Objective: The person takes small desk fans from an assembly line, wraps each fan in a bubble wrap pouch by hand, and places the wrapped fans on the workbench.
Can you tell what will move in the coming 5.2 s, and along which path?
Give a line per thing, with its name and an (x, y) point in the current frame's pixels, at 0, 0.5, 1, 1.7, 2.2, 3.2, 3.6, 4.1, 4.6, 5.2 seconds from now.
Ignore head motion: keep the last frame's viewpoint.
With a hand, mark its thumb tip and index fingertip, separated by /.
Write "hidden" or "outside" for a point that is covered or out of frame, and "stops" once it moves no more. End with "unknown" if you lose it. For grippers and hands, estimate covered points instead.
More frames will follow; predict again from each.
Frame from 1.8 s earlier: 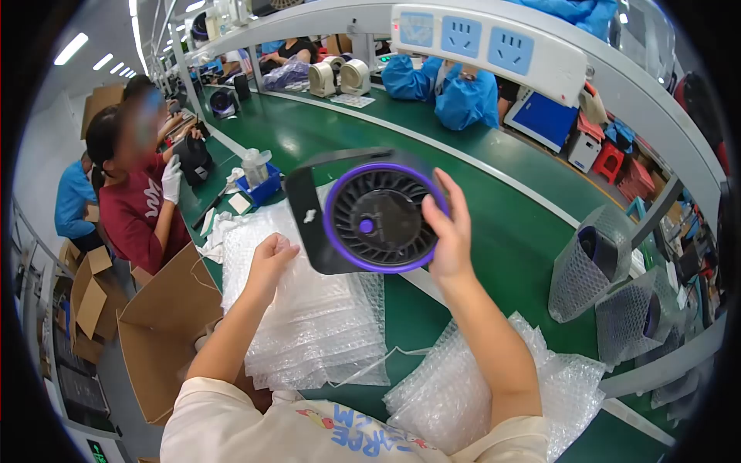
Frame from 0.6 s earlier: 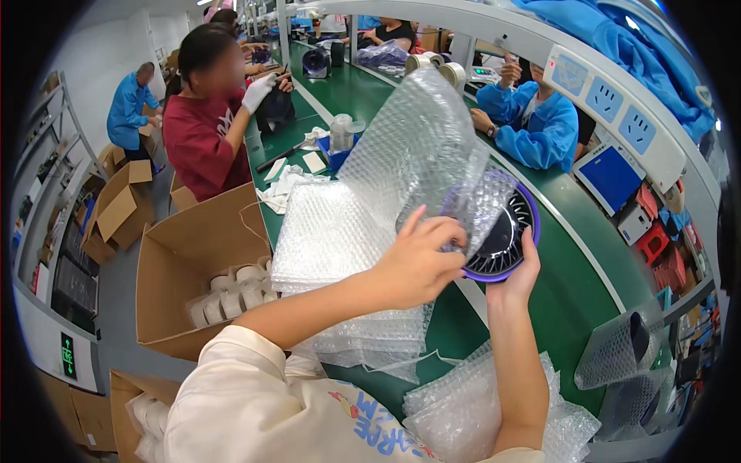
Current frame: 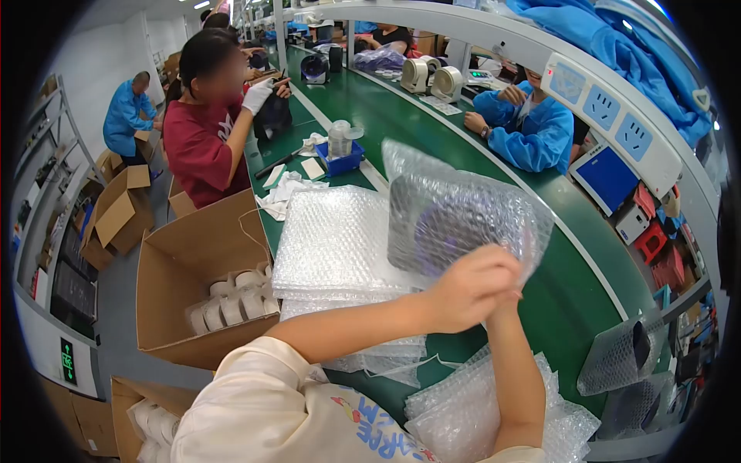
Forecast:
black and purple desk fan: (457, 226) (527, 234) (570, 290) (558, 282) (569, 304) (591, 290) stops
bubble wrap pouch: (463, 214) (516, 235) (569, 289) (558, 277) (567, 300) (587, 285) stops
left hand: (513, 305)/(509, 300) (526, 327)/(521, 321) (451, 200)/(452, 196) (405, 220)/(406, 219) (404, 221)/(407, 220) (394, 208)/(403, 206) stops
right hand: (517, 239)/(505, 224) (540, 230)/(571, 212) (581, 272)/(604, 257) (576, 268)/(601, 263) (602, 277)/(606, 283) (542, 282)/(545, 273) (510, 296)/(511, 294) (496, 302)/(497, 301) (493, 305)/(496, 304) (478, 315)/(499, 319)

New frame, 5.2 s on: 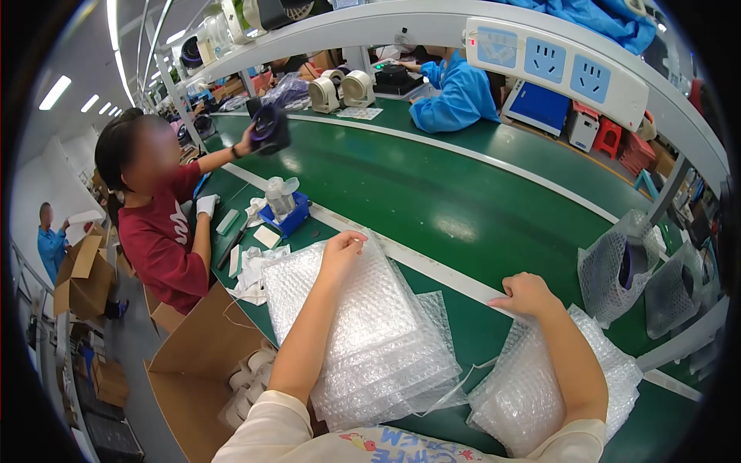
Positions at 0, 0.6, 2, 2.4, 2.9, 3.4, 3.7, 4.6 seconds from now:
left hand: (361, 242)/(366, 239) (361, 243)/(366, 239) (377, 245)/(375, 239) (381, 243)/(379, 241) (377, 236)/(376, 235) (316, 204)/(309, 200) (330, 222)/(326, 218) (330, 222)/(333, 218)
right hand: (491, 305)/(512, 297) (493, 305)/(489, 272) (489, 303)/(492, 278) (491, 297)/(495, 277) (494, 294)/(500, 277) (494, 292)/(502, 275) (496, 291)/(504, 274) (502, 290)/(514, 275)

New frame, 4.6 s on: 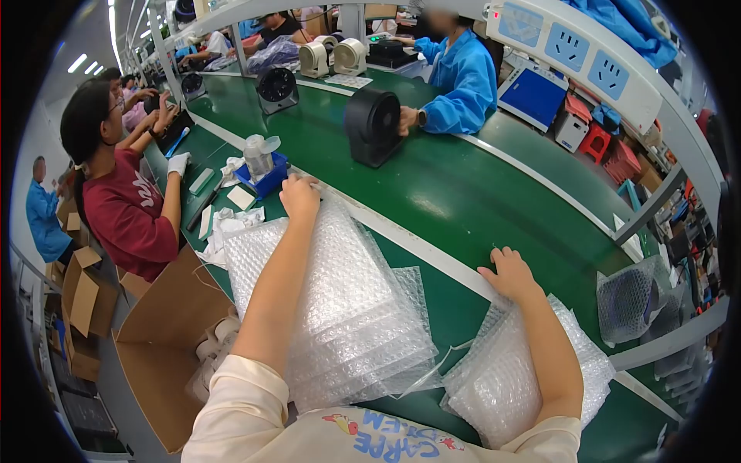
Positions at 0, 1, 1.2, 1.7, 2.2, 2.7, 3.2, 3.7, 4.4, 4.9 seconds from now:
black and purple desk fan: (373, 125) (373, 125) (373, 125) (373, 125) (424, 142) (548, 251) (567, 283) hidden outside (592, 419)
bubble wrap pouch: (318, 272) (318, 272) (318, 272) (318, 272) (318, 272) (318, 272) (301, 284) (366, 322) (506, 280) (570, 305)
left hand: (309, 185)/(312, 182) (318, 194)/(317, 191) (317, 193)/(314, 190) (316, 197)/(318, 197) (412, 156)/(379, 131) (491, 239)/(519, 223) (330, 266)/(324, 264) (369, 215)/(375, 222) (490, 333)/(501, 335) (504, 349)/(521, 334)
right hand: (482, 272)/(495, 258) (483, 270)/(494, 261) (482, 270)/(494, 261) (480, 271)/(489, 262) (499, 239)/(501, 233) (559, 223)/(535, 213) (562, 221)/(541, 208) (507, 294)/(545, 244) (546, 251)/(548, 229) (555, 243)/(582, 215)

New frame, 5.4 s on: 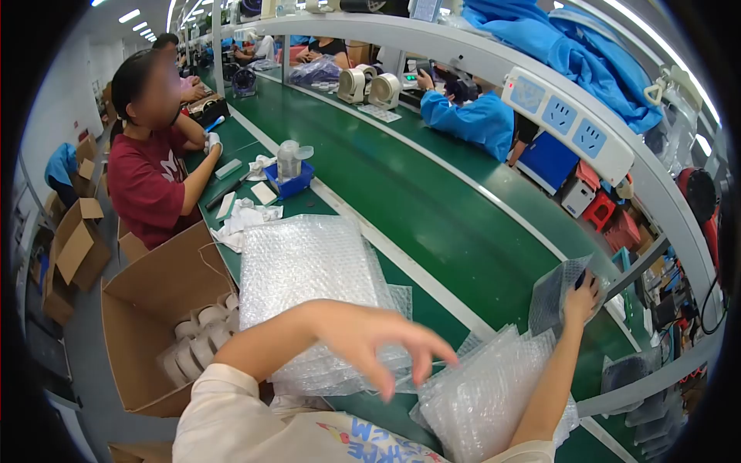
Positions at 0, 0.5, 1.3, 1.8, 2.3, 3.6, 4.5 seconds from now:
black and purple desk fan: (565, 299) (566, 300) (611, 347) stops
bubble wrap pouch: (563, 297) (564, 300) (611, 347) stops
left hand: (389, 396)/(450, 359) outside/(439, 453) (328, 408)/(486, 457) (341, 449)/(540, 425) (334, 437)/(550, 407) (343, 433)/(544, 412) (394, 403)/(480, 385)
right hand: (575, 286)/(587, 271) (572, 293)/(589, 276) (494, 289)/(495, 285) (493, 292)/(493, 288) stops

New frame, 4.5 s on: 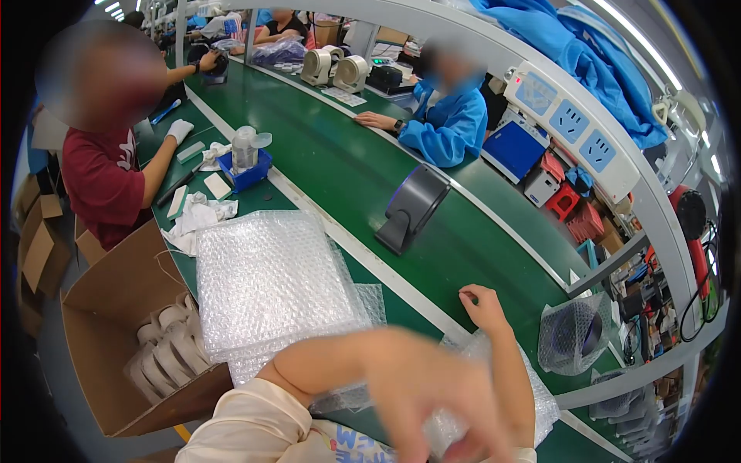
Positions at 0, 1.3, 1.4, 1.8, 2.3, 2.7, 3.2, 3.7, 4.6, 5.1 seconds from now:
black and purple desk fan: (413, 207) (499, 268) (506, 269) (515, 282) (608, 417) (541, 385) (560, 393) (526, 335) (557, 306) (531, 290)
bubble wrap pouch: (276, 281) (276, 281) (276, 281) (287, 282) (323, 312) (379, 335) (453, 343) (488, 284) (542, 291) (528, 285)
left hand: outside/(490, 436) (442, 281)/(438, 247) (378, 271)/(361, 253) (327, 268)/(317, 267) (390, 294)/(394, 294) (380, 228)/(388, 229) (455, 337)/(455, 332) (457, 357)/(458, 354) (473, 361)/(482, 346) (333, 287)/(326, 274)
right hand: (464, 296)/(464, 292) (519, 274)/(500, 261) (521, 273)/(501, 259) (524, 269)/(509, 254) (525, 320)/(538, 270) (471, 327)/(505, 282) (503, 311)/(509, 279) (514, 293)/(511, 271) (538, 276)/(565, 261) (538, 274)/(556, 264)

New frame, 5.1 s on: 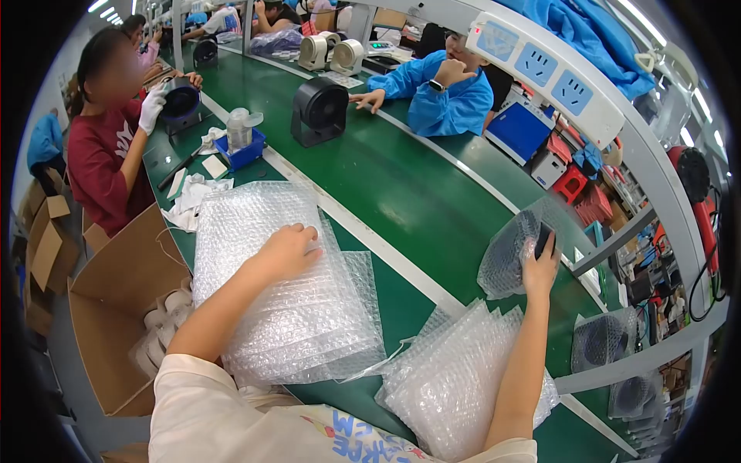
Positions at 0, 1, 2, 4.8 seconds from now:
black and purple desk fan: (518, 251) (518, 268) stops
bubble wrap pouch: (518, 249) (519, 267) stops
left hand: (318, 252)/(312, 240) outside (121, 311)/(160, 328) unknown
right hand: (533, 242)/(552, 233) (465, 256)/(465, 252) (575, 433)/(635, 343) unknown

